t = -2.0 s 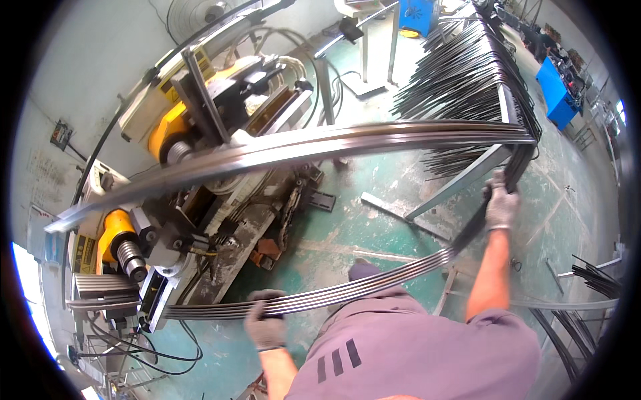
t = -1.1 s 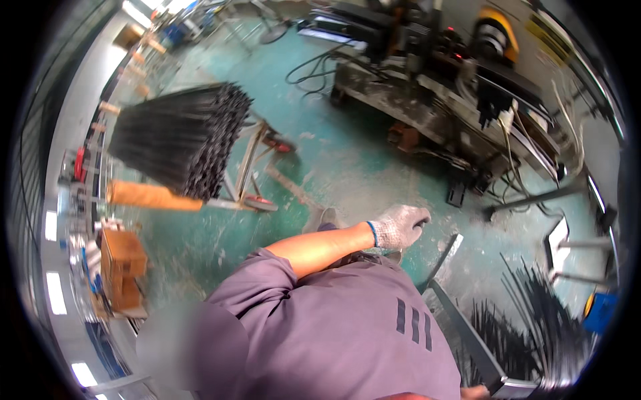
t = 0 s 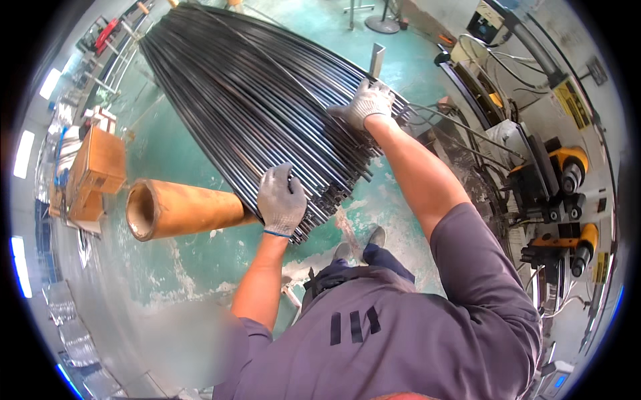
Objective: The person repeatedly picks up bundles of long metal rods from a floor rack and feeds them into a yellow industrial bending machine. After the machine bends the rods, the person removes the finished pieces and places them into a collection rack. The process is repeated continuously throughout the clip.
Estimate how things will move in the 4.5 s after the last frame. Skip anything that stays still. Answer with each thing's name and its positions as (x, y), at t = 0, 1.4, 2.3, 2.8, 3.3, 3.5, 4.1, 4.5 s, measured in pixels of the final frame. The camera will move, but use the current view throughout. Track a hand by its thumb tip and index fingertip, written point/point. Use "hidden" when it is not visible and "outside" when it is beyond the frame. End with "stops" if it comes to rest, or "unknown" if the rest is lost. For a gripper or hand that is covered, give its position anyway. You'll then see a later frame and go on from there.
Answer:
bundle of long dark metal rods: hidden (286, 69) (368, 148) (390, 208) (491, 216) (515, 223) (538, 212) (544, 210)
left hand: (292, 180)/(289, 170) (294, 164)/(289, 157) (383, 192)/(392, 194) (399, 195)/(409, 186) (513, 190)/(511, 188) (535, 201)/(534, 198) (483, 75)/(485, 83) (496, 90)/(499, 99)
right hand: (335, 112)/(370, 85) (340, 127)/(355, 124) (484, 306)/(491, 304) (495, 336)/(494, 343) (512, 307)/(513, 291) (521, 281)/(522, 275) (550, 269)/(545, 267) (555, 238)/(552, 236)

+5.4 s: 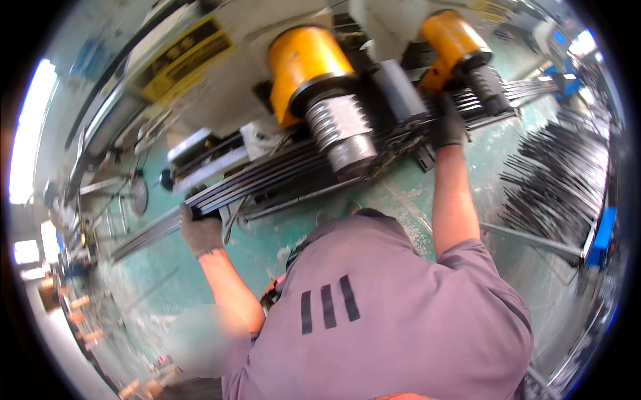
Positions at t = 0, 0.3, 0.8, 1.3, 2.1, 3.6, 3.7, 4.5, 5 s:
bundle of long dark metal rods: (389, 138) (391, 134) (381, 125) (374, 135) (361, 139) (397, 121) stops
left hand: (183, 203)/(189, 190) (191, 199)/(197, 187) (194, 208)/(205, 192) (142, 253)/(148, 239) (116, 252)/(123, 244) (147, 261)/(152, 246) (156, 257)/(163, 244) (246, 221)/(242, 213) (184, 221)/(201, 202)
right hand: (445, 94)/(436, 94) (423, 113)/(422, 104) (439, 103)/(436, 96) (453, 143)/(452, 133) (445, 192)/(440, 208) (408, 223)/(408, 228) (407, 224)/(407, 229) (418, 192)/(418, 193) (439, 127)/(426, 121)

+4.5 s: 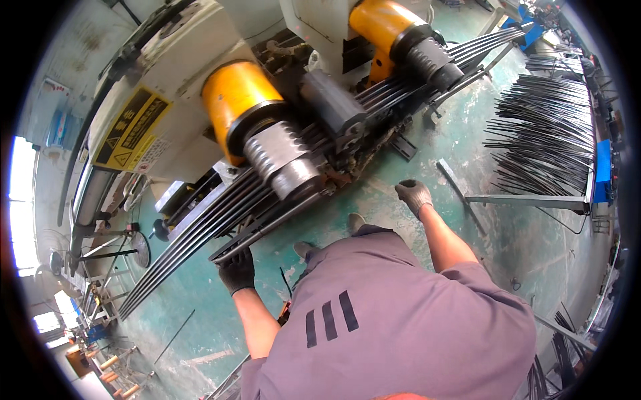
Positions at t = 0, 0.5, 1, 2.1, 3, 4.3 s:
bundle of long dark metal rods: (343, 120) (343, 120) (350, 120) (353, 108) (350, 110) (351, 121)
left hand: (240, 256)/(234, 249) (178, 272)/(188, 251) (85, 273)/(96, 248) (88, 41)/(100, 12) (97, 25)/(91, 23) (74, 99)/(80, 82)
right hand: (397, 185)/(398, 186) (394, 117)/(380, 115) (374, 72)/(367, 73) (374, 68)/(368, 69) (370, 70)/(366, 75) (367, 86)/(360, 90)

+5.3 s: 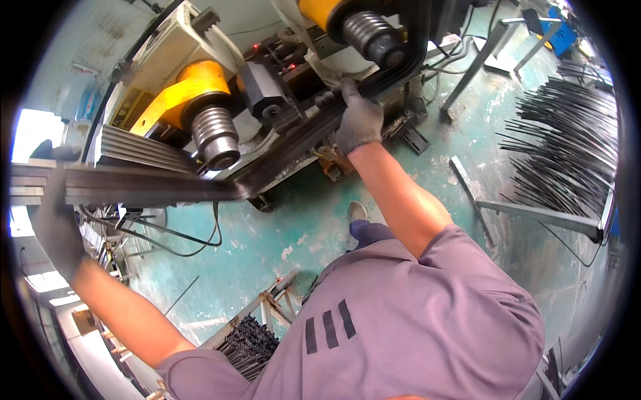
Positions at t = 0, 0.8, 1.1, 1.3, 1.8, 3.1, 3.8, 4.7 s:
bundle of long dark metal rods: (320, 125) (585, 272) (585, 231) (598, 225) hidden hidden hidden hidden
bundle of long dark metal rods: hidden hidden hidden hidden hidden (223, 386) (225, 387) (266, 367)
left hand: (59, 167)/(66, 150) (425, 250)/(433, 244) (474, 235)/(471, 226) (469, 237)/(466, 226) (374, 304)/(365, 297) (285, 387)/(279, 388) (284, 385)/(278, 386) (255, 361)/(259, 356)
right hand: (350, 84)/(342, 89) (602, 238)/(596, 242) (595, 209)/(595, 207) (603, 193)/(605, 194) (464, 234)/(465, 224) (249, 361)/(245, 352) (253, 365)/(247, 350) (429, 240)/(428, 239)

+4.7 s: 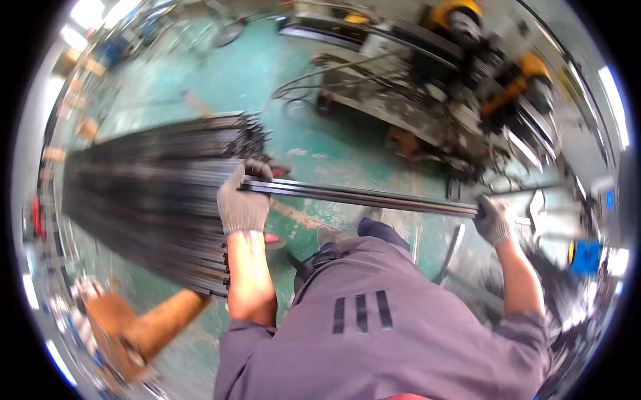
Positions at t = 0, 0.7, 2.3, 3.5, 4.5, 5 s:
bundle of long dark metal rods: (245, 183) (332, 130) (451, 122) (466, 138) (463, 75) (465, 79)
left hand: (243, 166)/(255, 164) (401, 74)/(403, 72) (340, 15)/(349, 20) (316, 18)/(334, 21) (205, 19)/(211, 18) (217, 19)/(219, 15)
right hand: (480, 212)/(482, 209) (486, 167)/(477, 162) (483, 102)/(487, 100) (494, 121)/(491, 119) (462, 191)/(459, 196) (450, 200)/(454, 204)

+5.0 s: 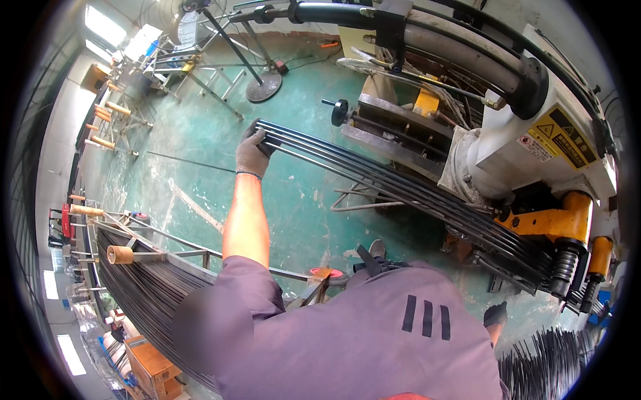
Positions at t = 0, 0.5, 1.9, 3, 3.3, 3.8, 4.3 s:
bundle of long dark metal rods: (541, 265) (543, 266) (521, 273) (532, 240) (547, 251) stops
left hand: (260, 130)/(261, 118) (247, 125)/(258, 121) (410, 220)/(410, 216) (407, 141)/(446, 144) (592, 90)/(571, 60) unknown
right hand: (490, 315)/(492, 315) (497, 310)/(493, 314) (481, 304)/(478, 305) (573, 264)/(571, 258) stops

